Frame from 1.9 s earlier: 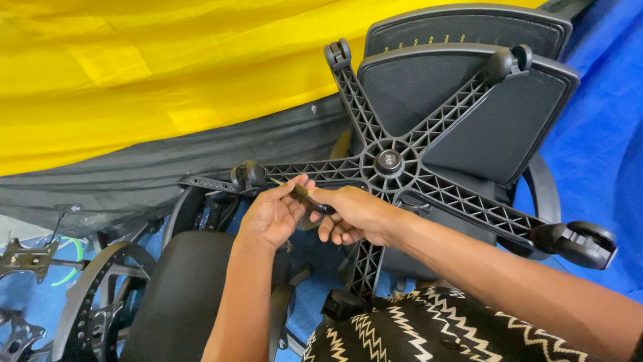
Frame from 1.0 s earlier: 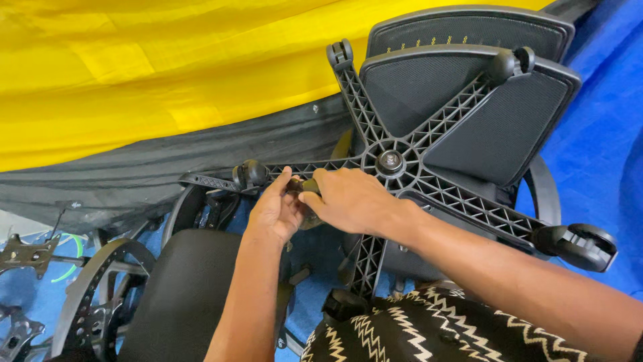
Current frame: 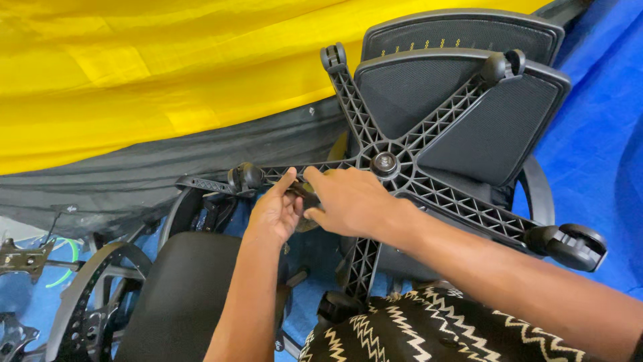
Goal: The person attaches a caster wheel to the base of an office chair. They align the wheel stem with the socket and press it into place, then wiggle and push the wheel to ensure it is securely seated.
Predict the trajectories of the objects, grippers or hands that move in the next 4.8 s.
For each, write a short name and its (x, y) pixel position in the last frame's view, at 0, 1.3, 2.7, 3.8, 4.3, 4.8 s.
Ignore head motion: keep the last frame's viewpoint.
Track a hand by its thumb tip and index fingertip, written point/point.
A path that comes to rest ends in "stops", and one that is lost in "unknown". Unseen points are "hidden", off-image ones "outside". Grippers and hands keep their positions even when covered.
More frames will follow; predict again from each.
screwdriver with black and yellow handle: (304, 187) (292, 192) (305, 189) (302, 191) (300, 188) (306, 192)
left hand: (291, 170)/(295, 179) (283, 173)/(288, 181) (288, 183)/(290, 187) (285, 178)/(289, 181) (286, 175)/(290, 179) (291, 179)/(293, 183)
right hand: (313, 213)/(319, 184) (293, 208)/(303, 187) (304, 181)/(316, 203) (304, 213)/(301, 183) (307, 211)/(307, 182) (299, 209)/(313, 184)

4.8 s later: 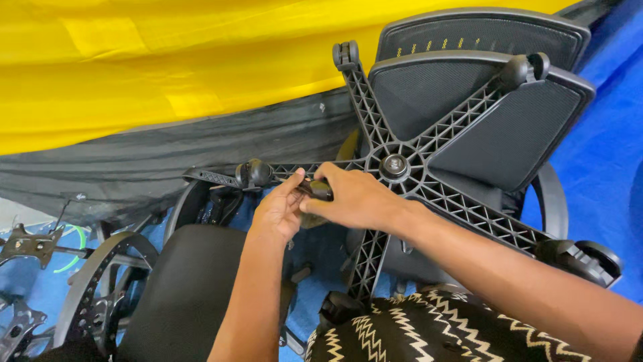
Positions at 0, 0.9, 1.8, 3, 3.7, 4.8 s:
screwdriver with black and yellow handle: (314, 188) (308, 187) (323, 177) (329, 175) (315, 186) (318, 174)
right hand: (307, 205)/(322, 180) (317, 186)/(326, 201) (320, 181)/(345, 196) (323, 181)/(341, 196) (315, 198)/(326, 185) (329, 189)/(329, 168)

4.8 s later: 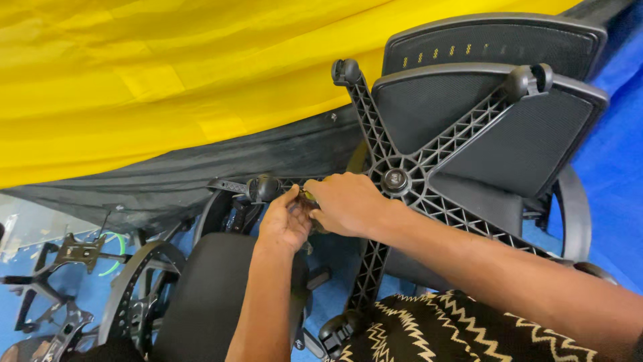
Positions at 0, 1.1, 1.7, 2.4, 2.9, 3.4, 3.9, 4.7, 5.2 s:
screwdriver with black and yellow handle: (308, 196) (302, 184) (298, 184) (296, 202) (289, 201) (285, 201) (289, 207) (284, 215) (287, 214)
left hand: (296, 186)/(300, 187) (287, 173)/(293, 178) (284, 180)/(289, 184) (280, 190)/(286, 198) (273, 188)/(275, 196) (269, 188)/(271, 202) (272, 191)/(279, 200) (268, 200)/(273, 200) (269, 201)/(276, 200)
right hand: (314, 217)/(315, 194) (305, 194)/(311, 178) (295, 208)/(301, 170) (303, 221)/(304, 196) (299, 219)/(302, 193) (297, 222)/(297, 195) (301, 228)/(294, 200) (290, 249)/(287, 204) (284, 229)/(297, 204)

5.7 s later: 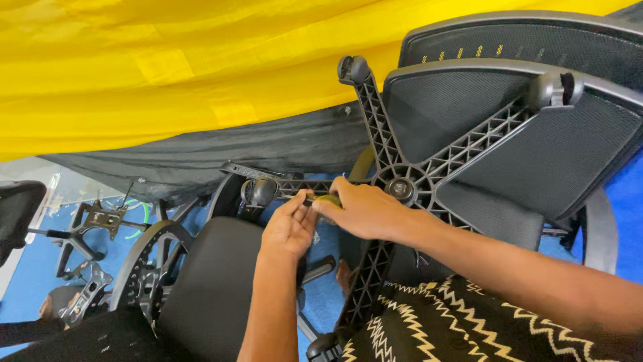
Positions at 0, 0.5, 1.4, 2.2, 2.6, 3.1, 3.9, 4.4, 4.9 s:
screwdriver with black and yellow handle: (323, 200) (319, 208) (312, 208) (310, 206) (320, 199) (315, 205) (315, 203) (323, 200) (321, 201)
left hand: (300, 192)/(305, 194) (301, 194)/(308, 194) (288, 197)/(298, 193) (300, 191)/(299, 197) (299, 198)/(302, 196) stops
right hand: (320, 206)/(339, 196) (312, 215)/(331, 219) (306, 223)/(312, 197) (325, 235)/(307, 197) (317, 213)/(328, 196) (318, 230)/(319, 192) (321, 198)/(334, 211) (319, 210)/(336, 193) (322, 215)/(336, 192)

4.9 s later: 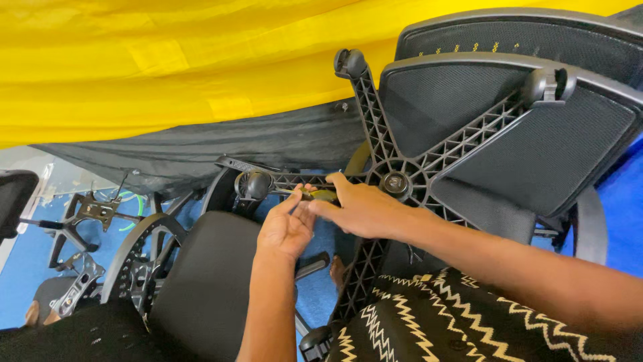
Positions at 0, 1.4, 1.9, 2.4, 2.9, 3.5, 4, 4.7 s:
right hand: (319, 209)/(333, 186) (312, 211)/(321, 193) (318, 211)/(324, 194) (318, 218)/(319, 178) (318, 222)/(310, 188) (314, 214)/(321, 185) (312, 208)/(319, 178) (308, 199)/(319, 188)

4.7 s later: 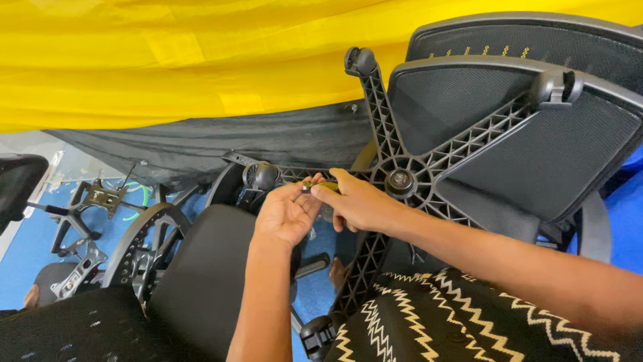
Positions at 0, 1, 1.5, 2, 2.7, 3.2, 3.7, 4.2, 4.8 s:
right hand: (315, 192)/(325, 183) (315, 195)/(336, 182) (329, 204)/(329, 175) (325, 214)/(316, 175) (321, 207)/(325, 172) (328, 220)/(323, 186) (317, 216)/(314, 178) (317, 207)/(323, 165) (315, 204)/(326, 190)

